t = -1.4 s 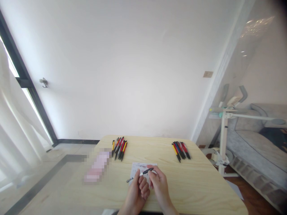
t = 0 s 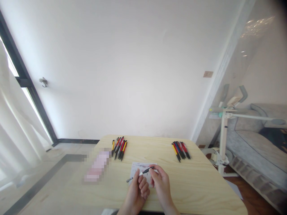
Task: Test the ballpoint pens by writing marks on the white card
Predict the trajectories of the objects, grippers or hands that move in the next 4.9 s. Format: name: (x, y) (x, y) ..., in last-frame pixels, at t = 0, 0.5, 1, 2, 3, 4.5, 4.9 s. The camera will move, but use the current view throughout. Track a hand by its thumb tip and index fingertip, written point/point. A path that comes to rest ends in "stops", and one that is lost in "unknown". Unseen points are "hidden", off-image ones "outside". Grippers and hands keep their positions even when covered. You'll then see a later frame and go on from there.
black pen grip section: (148, 170) (148, 169) (149, 169) (152, 168) (154, 167) (170, 163) (160, 167)
right hand: (151, 169)/(149, 168) (151, 169)/(150, 167) (153, 168)/(151, 167) (155, 167)/(154, 165) (157, 166)/(157, 165) (172, 166)/(173, 165) (162, 170)/(162, 171)

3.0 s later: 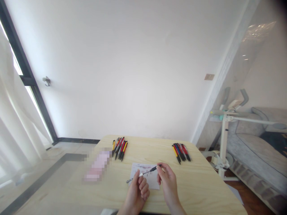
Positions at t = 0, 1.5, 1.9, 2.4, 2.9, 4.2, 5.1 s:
black pen grip section: (155, 168) (171, 164) (161, 168) (156, 172) stops
right hand: (158, 167)/(157, 166) (173, 167)/(174, 166) (162, 172)/(163, 172) (159, 176)/(158, 177) (159, 177)/(158, 178) stops

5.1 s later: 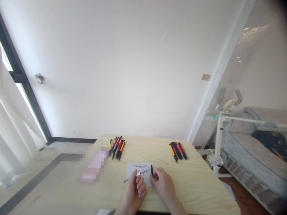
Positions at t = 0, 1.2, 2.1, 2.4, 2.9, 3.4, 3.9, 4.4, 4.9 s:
right hand: (154, 176)/(155, 179) (154, 161)/(153, 162) (144, 170)/(144, 172) (144, 170)/(144, 172) (146, 169)/(146, 171) (148, 167)/(148, 170) (155, 163)/(155, 167) (158, 154)/(157, 157) (155, 155)/(154, 156)

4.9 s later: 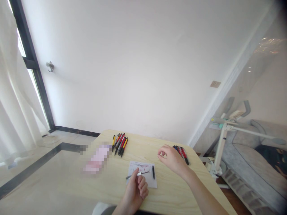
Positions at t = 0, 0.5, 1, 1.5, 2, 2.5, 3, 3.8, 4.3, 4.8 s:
right hand: (160, 156)/(159, 157) (155, 163)/(154, 163) (151, 168)/(150, 168) (151, 168)/(150, 168) (150, 168)/(151, 169) (152, 165)/(150, 166) (150, 167)/(149, 169) (151, 165)/(150, 166) (146, 164)/(146, 165) (145, 172)/(144, 173)

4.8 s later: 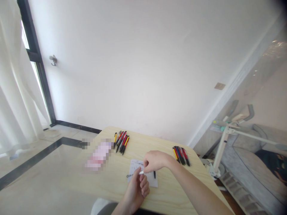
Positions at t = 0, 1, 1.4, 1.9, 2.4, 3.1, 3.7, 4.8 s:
thin ink refill: (148, 171) (148, 170) (151, 169) (159, 163) (153, 160) (148, 167) (148, 169) (148, 170)
right hand: (148, 171)/(147, 172) (155, 167)/(154, 169) (160, 165)/(159, 166) (168, 163)/(167, 166) (160, 165)/(160, 167) (150, 170)/(151, 172) (148, 173)/(150, 176) (149, 174)/(150, 178)

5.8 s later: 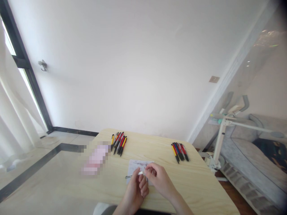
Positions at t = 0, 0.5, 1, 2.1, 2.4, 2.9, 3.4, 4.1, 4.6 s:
white pen barrel: (134, 175) (136, 175) (145, 171) (145, 168) (143, 168) (138, 168) (132, 164) (136, 166) (137, 166)
thin ink refill: (147, 171) (150, 171) (154, 171) stops
left hand: (140, 168)/(139, 182) (140, 168)/(141, 182) (138, 166)/(142, 167) (138, 168)/(134, 166) (136, 168)/(134, 166) (135, 167)/(130, 163) (129, 164)/(124, 160) (135, 164)/(128, 159) (136, 165)/(129, 159)
right hand: (147, 171)/(145, 172) (147, 174)/(144, 175) (154, 171)/(154, 173) (153, 169)/(152, 171) (150, 169)/(149, 171) (144, 172)/(143, 172) (150, 168)/(143, 170) (147, 170)/(143, 170) (145, 172)/(143, 172)

